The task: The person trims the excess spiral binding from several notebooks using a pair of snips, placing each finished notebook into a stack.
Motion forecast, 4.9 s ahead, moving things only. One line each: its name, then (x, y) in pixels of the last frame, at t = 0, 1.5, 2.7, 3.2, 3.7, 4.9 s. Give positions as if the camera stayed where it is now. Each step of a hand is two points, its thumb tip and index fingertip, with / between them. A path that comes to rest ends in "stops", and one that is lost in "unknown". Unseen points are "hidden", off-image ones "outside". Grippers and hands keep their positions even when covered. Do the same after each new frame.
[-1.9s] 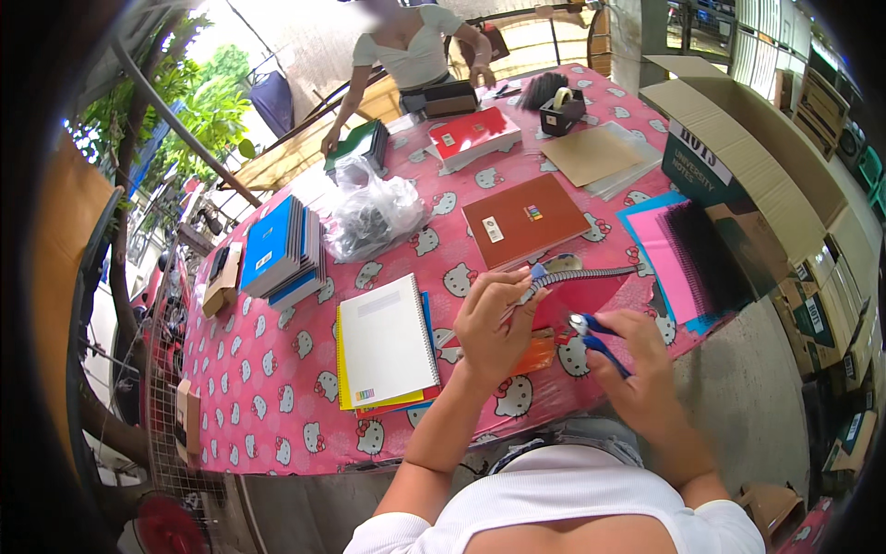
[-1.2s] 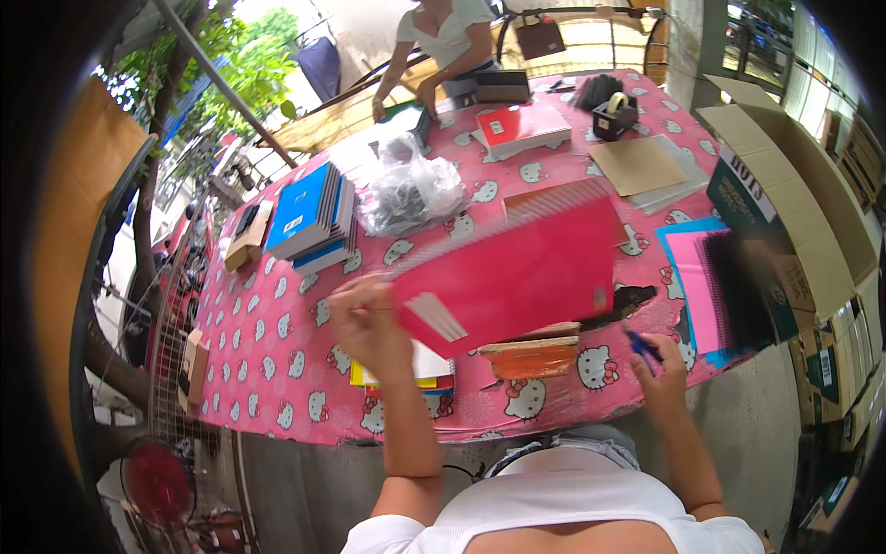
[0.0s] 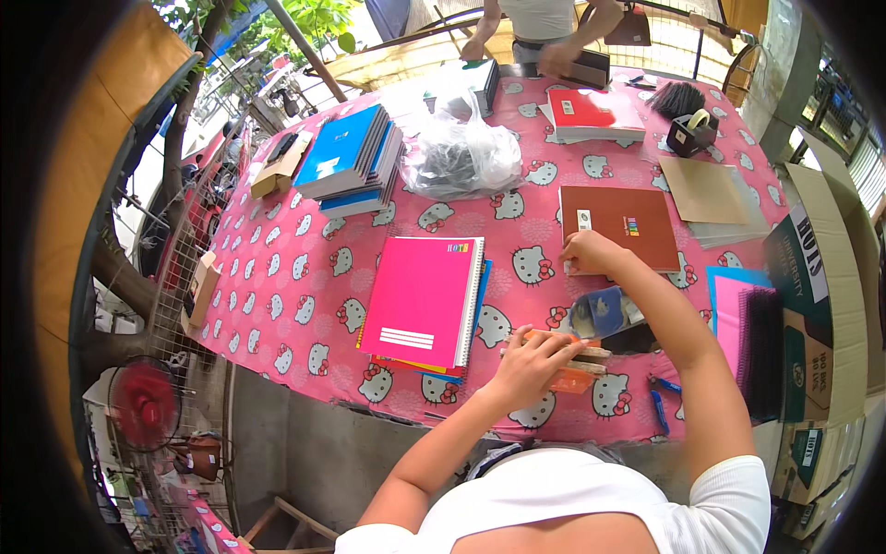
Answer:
brown notebook: (619, 229) (619, 230) (602, 194) (612, 417) (584, 396) (758, 490)
orange wooden notebook holder: (568, 363) (568, 364) (558, 389) stops
left hand: (550, 371)/(581, 340) (550, 371)/(582, 341) (570, 335)/(540, 272) (508, 326)/(501, 305) (504, 342)/(475, 305) (625, 365)/(625, 352)
right hand: (574, 269)/(561, 262) (572, 276)/(562, 263) (611, 200)/(598, 175) (645, 366)/(662, 336) (610, 371)/(623, 348) (679, 371)/(686, 354)

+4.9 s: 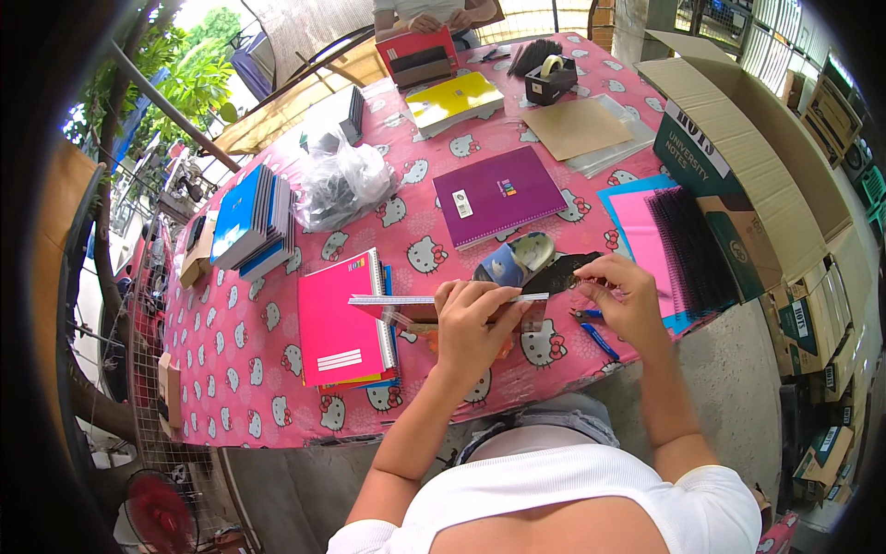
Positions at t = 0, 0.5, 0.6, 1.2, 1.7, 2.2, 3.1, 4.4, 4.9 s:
brown notebook: (436, 309) (426, 312) (426, 310) (433, 308) (429, 308) (429, 309) (439, 314) (465, 312) (470, 306)
blue-strapped slipper: (515, 260) (515, 260) (515, 260) (515, 260) (515, 260) (515, 260) (617, 225) (444, 276) (399, 262)
black spiral coil: (609, 284) (613, 292) (612, 289) (606, 295) (602, 299) (596, 291) (562, 305) (522, 302) (483, 300)
left hand: (521, 305)/(514, 293) (526, 309)/(514, 295) (526, 306)/(516, 292) (528, 309)/(535, 285) (515, 306)/(519, 282) (513, 306)/(509, 284) (509, 314)/(493, 300) (420, 315)/(394, 298) (387, 306)/(363, 289)
right hand: (583, 291)/(580, 272) (577, 307)/(562, 293) (579, 292)/(564, 279) (577, 304)/(557, 287) (551, 309)/(550, 283) (534, 301)/(540, 290) (545, 264)/(544, 235) (480, 285)/(458, 259) (445, 278)/(414, 253)

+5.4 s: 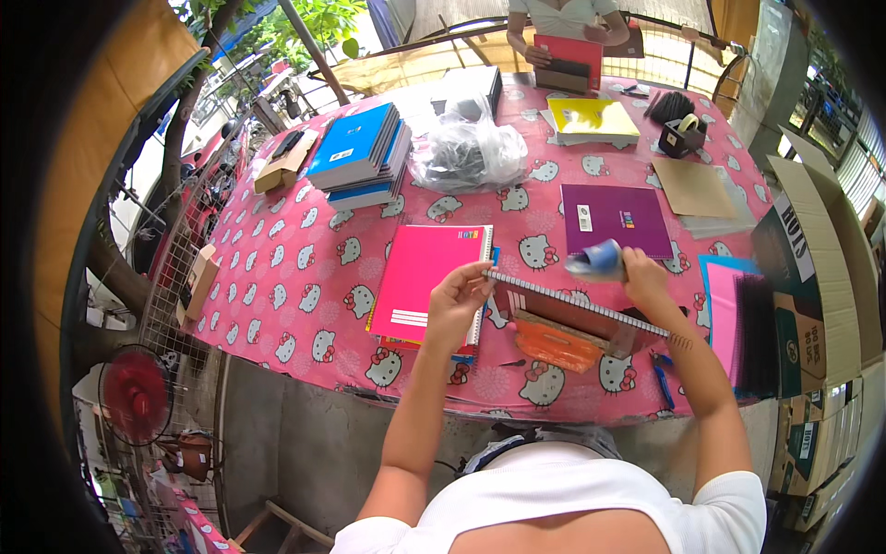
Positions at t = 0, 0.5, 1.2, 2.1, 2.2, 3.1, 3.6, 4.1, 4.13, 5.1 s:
brown notebook: (574, 313) (577, 312) (662, 311) (413, 280) (431, 292) stops
orange notebook: hidden hidden hidden hidden hidden (574, 248) (582, 227) (493, 156) (494, 149) (590, 290)
purple notebook: (615, 220) (615, 220) (615, 220) (615, 220) (615, 220) (618, 218) (627, 213) (639, 140) (634, 130) (639, 232)
blue-strapped slipper: (598, 262) (617, 287) stops
black spiral coil: (588, 305) (588, 297) (660, 294) (399, 293) (382, 292) (382, 292) (382, 292) hidden hidden hidden
left hand: (487, 280)/(487, 265) (503, 261)/(503, 254) (623, 307)/(632, 298) (449, 184)/(447, 171) (468, 228)/(460, 202) (552, 232)/(553, 251) (586, 223)/(585, 226) (470, 177)/(469, 161) (462, 175)/(460, 158) (522, 280)/(485, 247)
right hand: (619, 282)/(619, 260) (649, 396)/(674, 375) (642, 368)/(662, 335) (619, 277)/(619, 262) (590, 265)/(582, 252) (583, 241)/(570, 231) (607, 218)/(595, 204) (663, 135)/(648, 120) (649, 152)/(637, 137) (637, 308)/(643, 293)

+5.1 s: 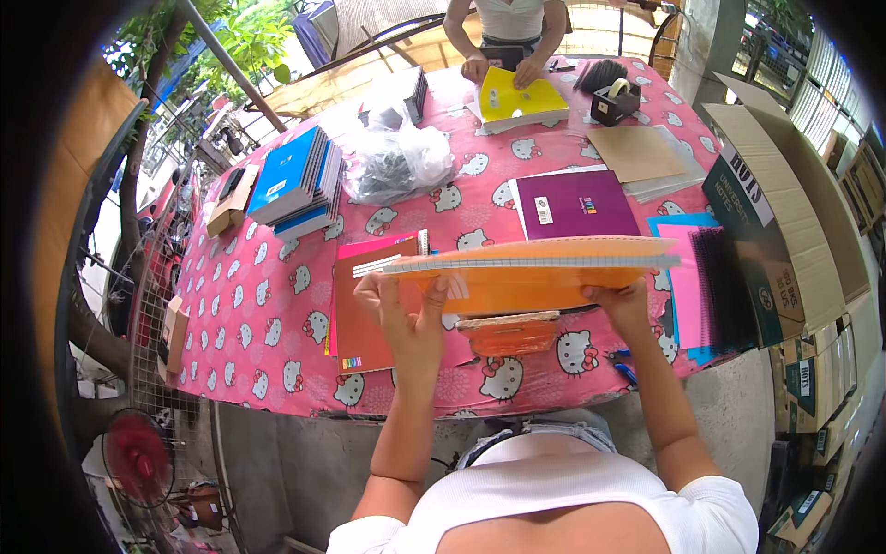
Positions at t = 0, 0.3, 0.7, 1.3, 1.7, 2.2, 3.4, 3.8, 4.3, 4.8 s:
orange notebook: (523, 278) (521, 274) (512, 298) (493, 309) (499, 293) (495, 297) (485, 302) stops
black spiral coil: hidden hidden hidden hidden hidden (646, 307) (636, 318) (630, 315) (624, 312) (618, 316)
left hand: (448, 282)/(407, 256) (436, 282)/(423, 280) (458, 305)/(437, 293) (554, 312)/(539, 272) (587, 298)/(583, 285) (581, 303)/(580, 295) (575, 313)/(574, 300) (578, 312)/(573, 302) (577, 313)/(576, 267) (572, 318)/(573, 275)
right hand: (584, 287)/(588, 270) (573, 291)/(576, 275) (570, 318)/(569, 300) (579, 334)/(585, 311) (698, 266)/(705, 262) (623, 321)/(624, 296) (597, 315)/(606, 301) (588, 316)/(602, 299) (592, 313)/(597, 299) (588, 308)/(592, 301)

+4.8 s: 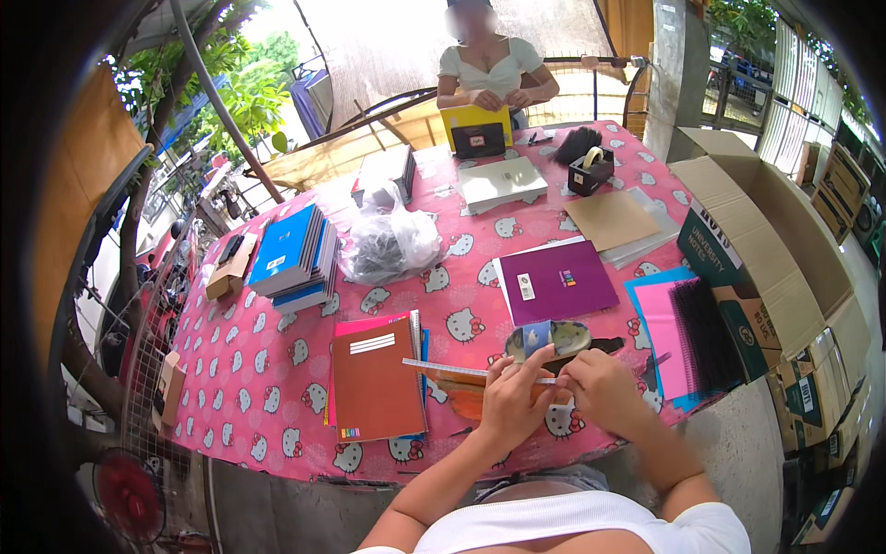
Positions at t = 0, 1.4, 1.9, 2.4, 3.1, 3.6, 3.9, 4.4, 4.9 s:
orange notebook: (471, 377) (512, 389) (518, 375) (511, 377) (509, 368) (568, 351) (566, 355) (465, 334) (363, 377)
blue-handled snips: (615, 423) (615, 423) (615, 423) (615, 423) (613, 422) (566, 395) (566, 397) (592, 398) (603, 415)
blue-strapped slipper: (548, 341) (559, 344) (508, 330) (477, 313) (523, 332) stops
black spiral coil: (595, 379) (549, 382) (545, 363) (519, 363) (504, 345) (572, 340) (569, 340) (449, 287) (324, 379)
left hand: (553, 386)/(550, 348) (495, 377)/(475, 362) (478, 367)/(451, 350) (431, 356)/(412, 333) (432, 338)/(431, 329) (536, 360)/(524, 358) (538, 357)/(526, 357) (363, 348)/(356, 363) (333, 392)/(306, 387)
right hand: (566, 376)/(570, 369) (569, 354)/(556, 327) (529, 348)/(515, 323) (490, 337)/(472, 313) (614, 439)/(626, 412) (560, 412)/(582, 374) (560, 411)/(581, 374) (582, 417)/(588, 393) (609, 272)/(622, 267)

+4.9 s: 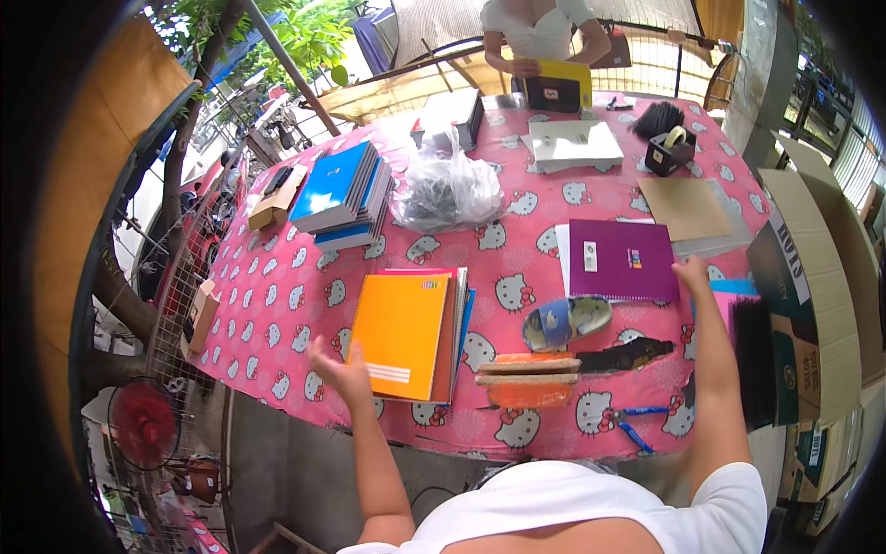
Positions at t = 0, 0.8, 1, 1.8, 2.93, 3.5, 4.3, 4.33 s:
purple notebook: (622, 259) (589, 238) (581, 370) (564, 331) (531, 357) (521, 356) (511, 355) (510, 355)
left hand: (359, 348)/(331, 339) (504, 333)/(523, 313) (470, 305)/(508, 312) (473, 339)/(462, 311) (527, 362)/(462, 335) (603, 362)/(597, 350) (607, 379)/(602, 370) (607, 380)/(601, 371)
right hand: (668, 263)/(681, 261) (648, 269)/(659, 260) (665, 334)/(681, 329) (594, 369)/(600, 353) (579, 387)/(598, 364) (727, 332)/(730, 330) (645, 389)/(650, 368) (644, 390)/(648, 369)

